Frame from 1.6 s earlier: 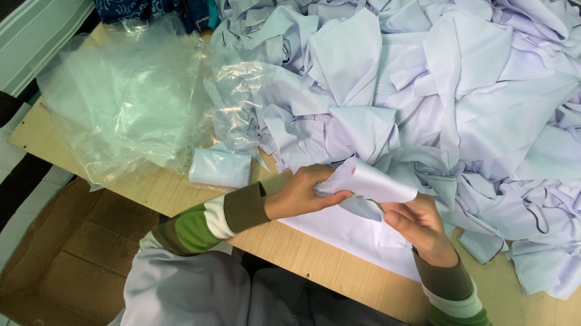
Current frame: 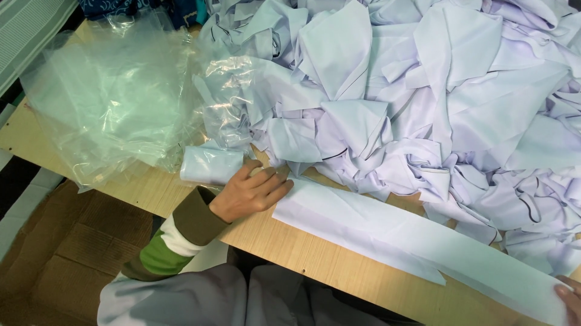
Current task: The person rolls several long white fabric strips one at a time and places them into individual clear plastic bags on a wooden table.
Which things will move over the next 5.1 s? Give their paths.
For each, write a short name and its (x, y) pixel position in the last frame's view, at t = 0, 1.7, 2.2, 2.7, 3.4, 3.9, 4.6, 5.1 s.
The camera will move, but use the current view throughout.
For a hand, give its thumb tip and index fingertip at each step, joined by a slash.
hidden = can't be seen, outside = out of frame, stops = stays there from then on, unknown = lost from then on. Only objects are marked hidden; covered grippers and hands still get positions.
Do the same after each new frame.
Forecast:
long white fabric strip: (422, 237) (424, 248) (419, 256) (415, 248) (387, 244) (388, 238) (416, 241) (371, 221)
left hand: (282, 176)/(286, 182) (295, 190)/(291, 182) (291, 198)/(291, 196) (287, 192)/(286, 187) (365, 239)/(376, 222) (352, 239)/(360, 226) (369, 256)/(387, 210) (324, 199)/(335, 186)

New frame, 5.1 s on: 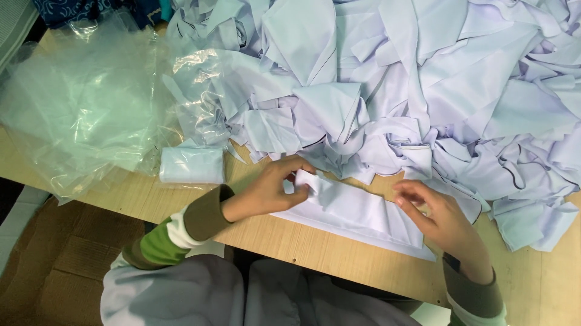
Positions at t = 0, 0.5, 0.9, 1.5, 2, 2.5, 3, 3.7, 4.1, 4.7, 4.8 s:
long white fabric strip: (356, 206) (344, 206) (339, 205) (332, 204) (335, 206) (337, 207) (340, 207) (312, 202) (321, 204) stops
left hand: (307, 188)/(317, 175) (269, 186)/(275, 167) (267, 193)/(269, 159) (235, 174)/(247, 162) (232, 175)/(249, 173) (244, 178)/(251, 171) (262, 186)/(281, 183) (280, 191)/(293, 182) (274, 183)/(280, 172) (272, 184)/(266, 183) (273, 186)/(267, 180)
right hand: (400, 203)/(395, 192) (419, 227)/(422, 213) (417, 226)/(423, 209) (414, 235)/(418, 215) (422, 241)/(432, 215) (426, 233)/(438, 215) (416, 225)/(424, 202) (329, 208)/(341, 208) (355, 216)/(357, 217) (355, 207)/(355, 197) (356, 205)/(356, 193)

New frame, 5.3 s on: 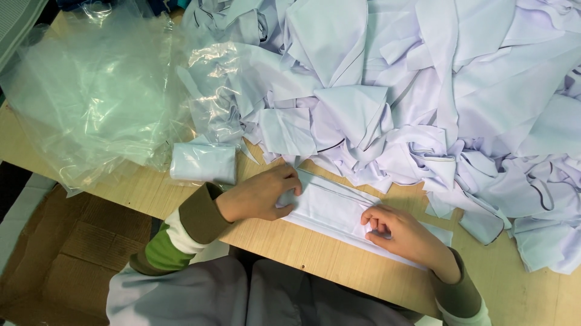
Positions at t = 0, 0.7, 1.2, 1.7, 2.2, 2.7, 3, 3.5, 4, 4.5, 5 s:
long white fabric strip: (336, 208) (343, 212) (354, 220) stops
tapered white fabric strip: hidden hidden hidden (389, 154) (398, 161) (412, 151) (413, 148) (398, 171) (396, 172) (443, 180) (408, 224)
triangular white fabric piece: (354, 109) (354, 109) (354, 109) (354, 109) (354, 109) (354, 109) (354, 109) (354, 109) (354, 109) (362, 125) (374, 122)
folded white fabric piece with dark edge: (287, 131) (287, 131) (317, 129) (379, 134) (383, 137) (316, 88) (287, 68) (251, 61) (256, 103) stops
left hand: (292, 207)/(296, 197) (299, 182)/(306, 172) (317, 137)/(317, 130) (382, 157)/(377, 146) (360, 150)/(385, 125) (304, 84)/(310, 71) (265, 60)/(272, 39) (242, 63)/(230, 16) (330, 162)/(331, 137) (314, 115)/(311, 115) (379, 210)/(395, 204)
right hand: (369, 236)/(367, 230) (393, 207)/(389, 199) (408, 192)/(402, 185) (419, 206)/(399, 165) (431, 180)/(423, 173) (503, 189)/(510, 171) (536, 192)/(529, 183) (541, 185)/(557, 178) (408, 186)/(415, 178) (507, 175)/(481, 164) (444, 205)/(427, 224)

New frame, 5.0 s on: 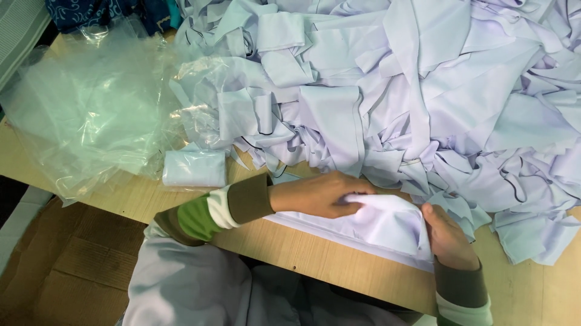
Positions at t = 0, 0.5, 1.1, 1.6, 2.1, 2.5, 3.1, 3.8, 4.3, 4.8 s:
tapered white fabric strip: (392, 220) (381, 163) (357, 151) (353, 130) (350, 131) (344, 128) (342, 128) (346, 131) (351, 126) (345, 142)
left hand: (361, 206)/(376, 200) (341, 119)/(303, 125) (316, 113)/(298, 116) (294, 70)/(267, 79) (289, 66)/(281, 73) (294, 74)/(264, 77) (292, 77)/(271, 83) (286, 90)/(289, 71) (294, 89)/(295, 78) (294, 92)/(298, 67)
right hand: (426, 202)/(412, 222) (457, 174)/(459, 202) (454, 185)/(438, 183) (445, 186)/(442, 187) (469, 179)/(459, 177) (458, 175)/(473, 166) (420, 174)/(426, 175) (444, 170)/(454, 170) (457, 177)/(456, 171) (466, 196)/(448, 193)

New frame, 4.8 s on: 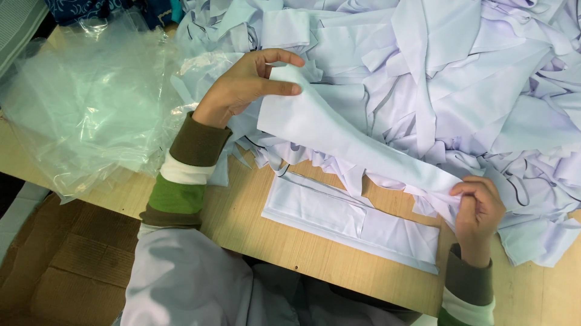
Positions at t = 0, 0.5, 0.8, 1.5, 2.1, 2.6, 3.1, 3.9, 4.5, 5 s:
tapered white fabric strip: (350, 142) (348, 138) (345, 138) (359, 150) (345, 146) (344, 137) (351, 147) (358, 223) (360, 224) (365, 226)
left hand: (300, 91)/(304, 66) (294, 89)/(295, 66) (296, 91)/(297, 69) (312, 108)/(313, 95) (311, 92)/(302, 80) (313, 88)/(298, 83) (319, 102)/(291, 104) (295, 185)/(295, 168) (275, 160)/(274, 148) (302, 221)/(318, 201)
right hand: (470, 199)/(452, 195) (421, 189)/(428, 175) (387, 192)/(423, 164) (416, 199)/(428, 209) (416, 203)/(420, 177) (402, 194)/(406, 188) (436, 208)/(438, 210) (427, 257)/(433, 259) (445, 255)/(445, 227) (458, 254)/(475, 229)

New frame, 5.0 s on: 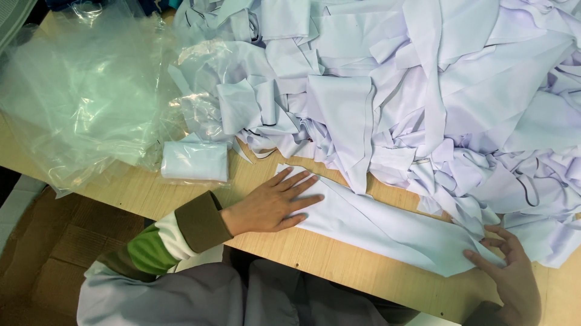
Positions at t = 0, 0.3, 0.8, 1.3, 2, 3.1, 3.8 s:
tapered white fabric strip: (372, 225) (374, 224) (366, 223) (366, 223) (366, 223) (379, 223) (366, 213)
triangular white fabric piece: (346, 121) (346, 121) (347, 120) (360, 121) (349, 126) (343, 131) (343, 131)
left hand: (306, 217)/(323, 197) (306, 216)/(323, 195) (306, 217)/(322, 197) (306, 218)/(323, 196) (307, 218)/(323, 196) (307, 215)/(310, 177) (307, 212)/(311, 177)
right hand: (466, 253)/(484, 228) (474, 246)/(482, 233) (361, 204)/(351, 187) (396, 145)/(405, 134) (366, 161)/(365, 152) (472, 251)/(480, 250) (364, 232)/(384, 239)

